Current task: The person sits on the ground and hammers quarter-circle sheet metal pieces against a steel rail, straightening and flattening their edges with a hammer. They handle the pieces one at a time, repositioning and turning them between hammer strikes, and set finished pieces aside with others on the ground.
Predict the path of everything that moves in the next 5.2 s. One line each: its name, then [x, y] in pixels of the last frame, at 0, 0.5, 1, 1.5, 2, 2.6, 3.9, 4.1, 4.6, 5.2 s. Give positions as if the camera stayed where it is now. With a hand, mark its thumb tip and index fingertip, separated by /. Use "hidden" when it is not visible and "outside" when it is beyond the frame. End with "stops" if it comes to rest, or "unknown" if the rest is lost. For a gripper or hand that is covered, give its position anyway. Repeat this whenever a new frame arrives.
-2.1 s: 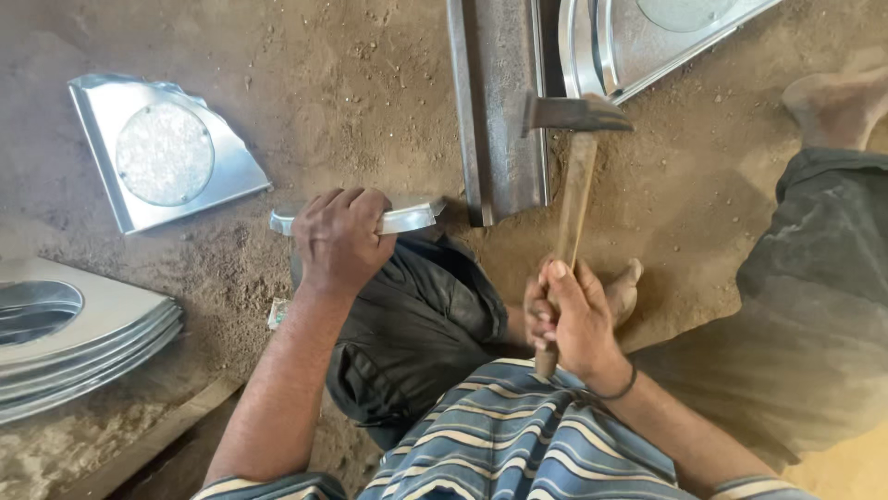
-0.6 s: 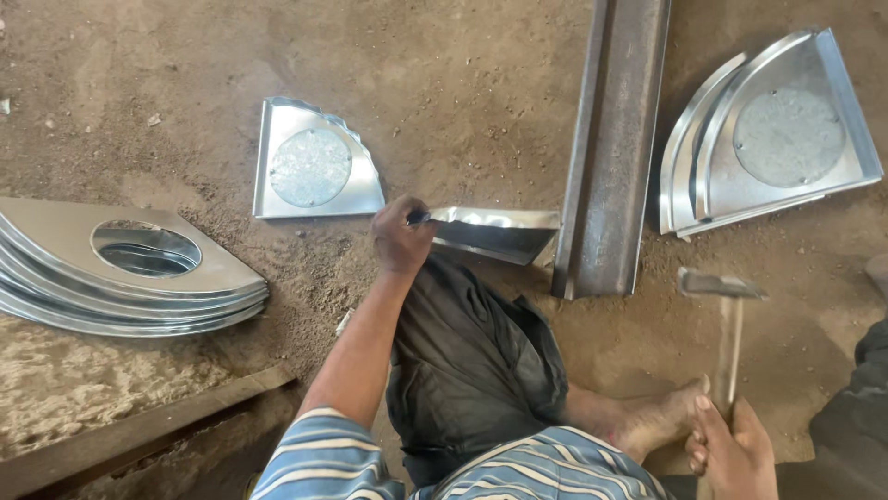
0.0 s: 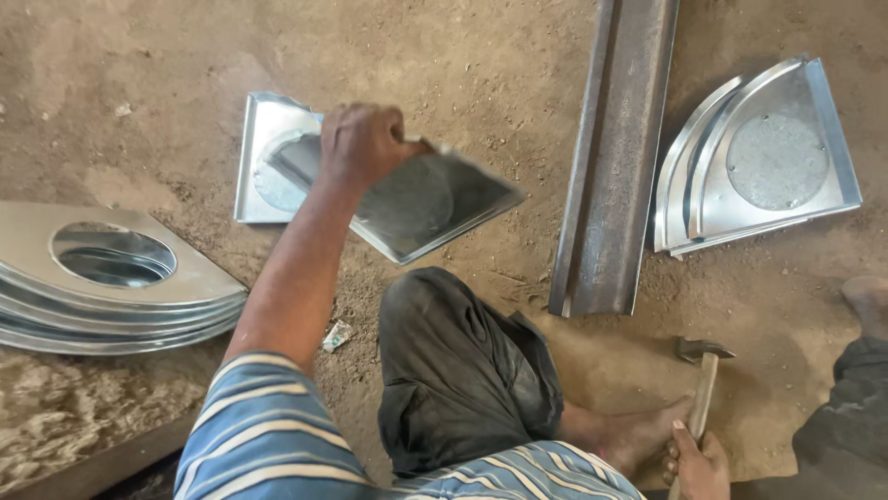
wooden-handled hammer: [703, 396] [704, 407] [702, 409] [703, 400] [691, 382] [656, 377] [684, 398] [617, 382] [629, 379] [726, 393]
quarter-circle metal piece with crimped rim: [402, 194] [463, 117] [414, 144] [413, 145] [548, 220] [535, 299] [524, 264] [525, 261] [513, 255] [517, 262]
left hand: [432, 148]/[393, 137] [389, 68]/[403, 84] [351, 159]/[375, 150] [370, 202]/[391, 190] [544, 292]/[521, 272] [550, 329]/[562, 308] [540, 275]/[548, 256] [530, 269]/[553, 242] [514, 266]/[513, 250] [519, 270]/[520, 257]
right hand: [677, 423]/[679, 437] [678, 433]/[682, 446] [674, 431]/[680, 444] [656, 419]/[694, 423] [596, 283]/[599, 264] [636, 396]/[663, 382] [646, 453]/[638, 440] [604, 423]/[601, 418] [598, 398]/[600, 403] [666, 443]/[674, 427]

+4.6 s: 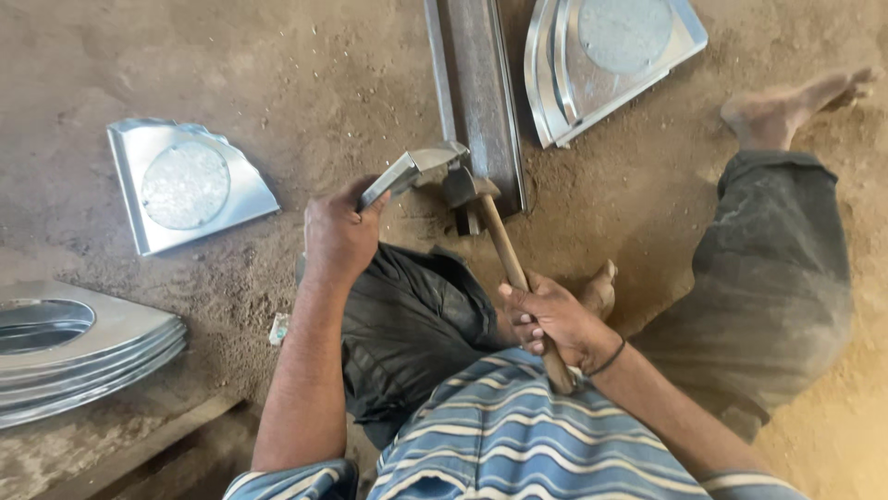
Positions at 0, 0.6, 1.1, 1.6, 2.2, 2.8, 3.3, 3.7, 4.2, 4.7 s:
wooden-handled hammer: [509, 257] [574, 234] [441, 185] [522, 156] [619, 244] [609, 272] [562, 261] [541, 267] [588, 248] [584, 252]
quarter-circle metal piece with crimped rim: [388, 187] [395, 193] [393, 195] [394, 187] [289, 121] [288, 102] stops
quarter-circle metal piece with crimped rim: [185, 185] [185, 185] [185, 185] [185, 185] [185, 185] [180, 184] [217, 232] [360, 212] [398, 197] [396, 208]
left hand: [385, 196]/[381, 182] [390, 198]/[389, 186] [391, 199]/[393, 181] [381, 183]/[383, 167] [218, 144]/[193, 157] [254, 217]/[248, 222] [194, 231]/[187, 234] [442, 190]/[421, 186] [490, 190]/[471, 174] [485, 212]/[469, 197]
right hand: [501, 288]/[509, 293] [553, 299]/[561, 285] [562, 268]/[502, 195] [584, 237]/[575, 170] [632, 286]/[650, 247] [616, 321]/[627, 286] [562, 304]/[574, 271] [545, 301]/[552, 306] [584, 283]/[575, 294] [567, 281]/[566, 284]

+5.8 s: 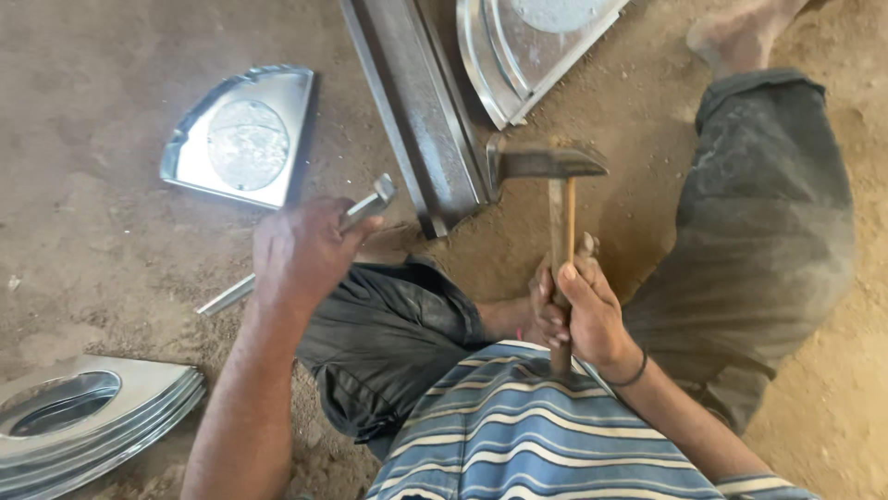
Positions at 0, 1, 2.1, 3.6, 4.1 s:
wooden-handled hammer: [562, 233] [588, 163] [706, 345] [459, 305] [473, 301]
quarter-circle metal piece with crimped rim: [298, 250] [438, 254] [240, 311] [209, 379] [214, 379]
left hand: [378, 224]/[350, 227] [499, 347]/[524, 331] [327, 275]/[298, 257] [291, 333]/[291, 347] [297, 332]/[298, 347]
right hand: [564, 266]/[547, 293] [561, 232]/[570, 211] [643, 348]/[593, 330] [488, 335]/[511, 325] [479, 324]/[501, 316]

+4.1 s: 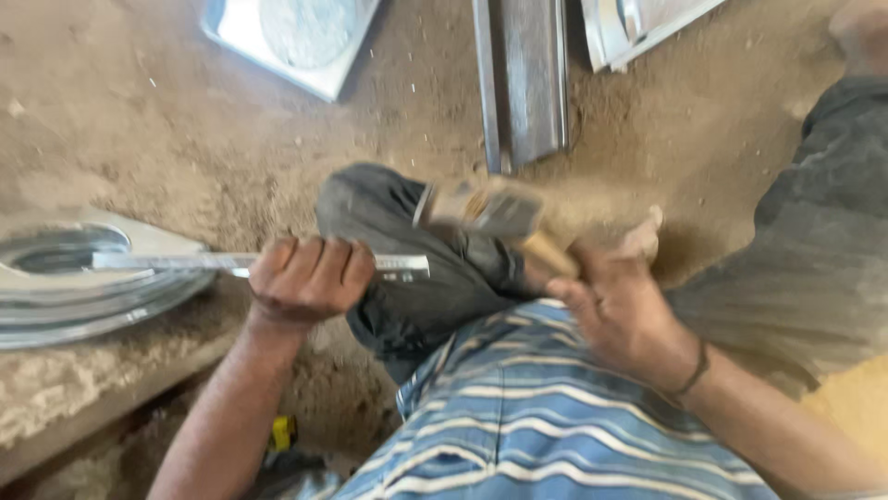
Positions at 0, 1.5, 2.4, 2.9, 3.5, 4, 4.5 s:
wooden-handled hammer: [541, 250] [649, 253] [642, 248] [606, 204] [628, 177] [606, 194] [618, 201]
quarter-circle metal piece with crimped rim: [261, 264] [291, 39] [243, 14] hidden hidden hidden hidden
quarter-circle metal piece with smooth rim: [669, 11] [669, 11] [669, 11] outside outside outside [642, 48]
left hand: [349, 236]/[345, 253] outside outside [703, 18]/[690, 12] outside unknown
right hand: [545, 275]/[565, 273] [637, 283]/[641, 302] [626, 280]/[628, 278] [594, 267]/[615, 239] [714, 159]/[718, 146] [610, 231]/[609, 221] [588, 255]/[605, 232]

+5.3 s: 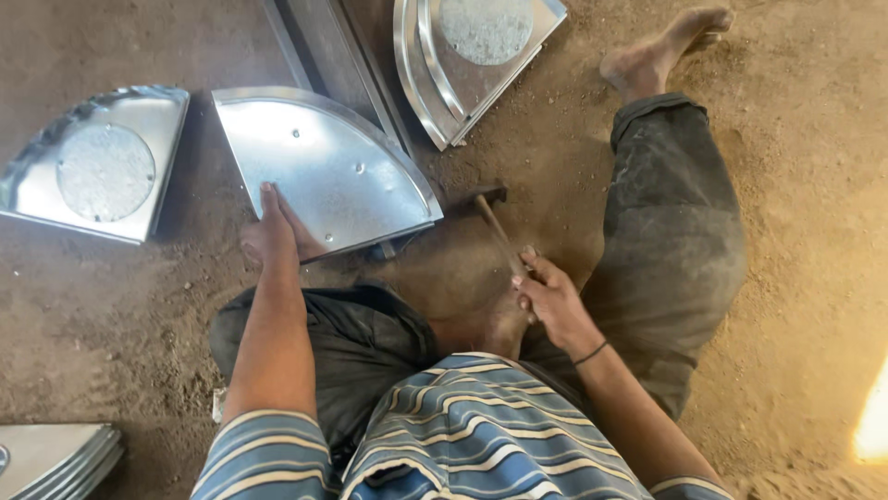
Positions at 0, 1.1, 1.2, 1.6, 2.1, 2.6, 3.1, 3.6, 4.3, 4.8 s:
wooden-handled hammer: [504, 243] [671, 217] [651, 244] [585, 195] [476, 246] [485, 203] [539, 239] [512, 234] [591, 207] [486, 246]
quarter-circle metal piece with smooth rim: [322, 174] [317, 176] [317, 176] [317, 176] [324, 171] [331, 176] [333, 178] [350, 189] [344, 186] [332, 175]
left hand: [270, 182]/[273, 228] [263, 189]/[278, 228] [262, 188]/[275, 228] [261, 188]/[272, 231] [269, 175]/[267, 211] [274, 179]/[273, 220] [273, 193]/[272, 238] [288, 187]/[284, 217] [278, 188]/[281, 229] [271, 185]/[282, 229]
right hand: [515, 289]/[518, 260] [586, 288]/[562, 279] [557, 289]/[537, 284] [541, 256]/[523, 275] [500, 272]/[494, 301] [509, 235]/[501, 264] [515, 259]/[499, 298] [546, 243]/[518, 271] [552, 243]/[521, 266] [501, 275]/[490, 309]

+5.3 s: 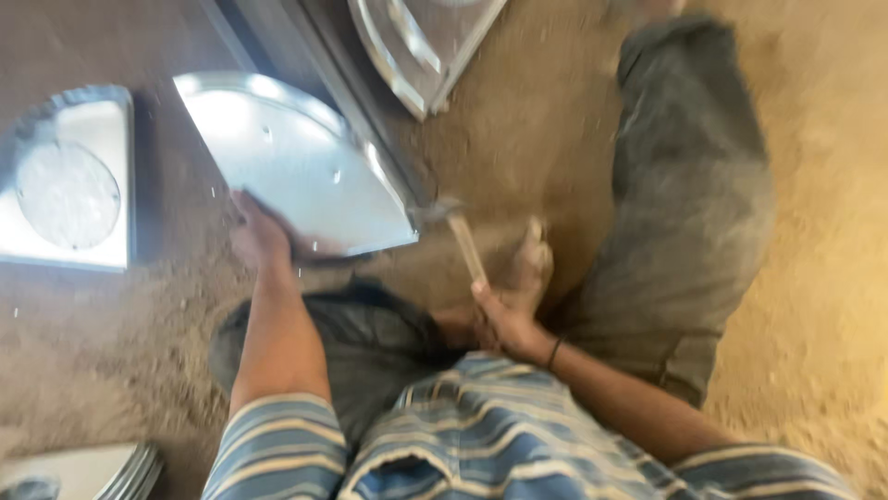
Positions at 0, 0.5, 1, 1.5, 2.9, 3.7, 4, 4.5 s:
wooden-handled hammer: [470, 257] [742, 213] [670, 169] [461, 228] [535, 175] [542, 172] [540, 187] [499, 203]
quarter-circle metal piece with smooth rim: [298, 169] [333, 194] [331, 191] [325, 189] [317, 183] [317, 183] [321, 183] [319, 208]
left hand: [234, 184]/[255, 222] [265, 194]/[268, 216] [263, 193]/[270, 222] [256, 192]/[270, 220] [40, 292]/[62, 277] [213, 236]/[193, 239] [237, 147]/[246, 163] [246, 160]/[245, 193]
right hand: [500, 266]/[497, 303] [621, 252]/[572, 246] [566, 213]/[533, 228] [523, 223]/[508, 259] [508, 224]/[521, 238] [541, 196]/[560, 213] [538, 211]/[559, 219] [501, 231]/[509, 239]

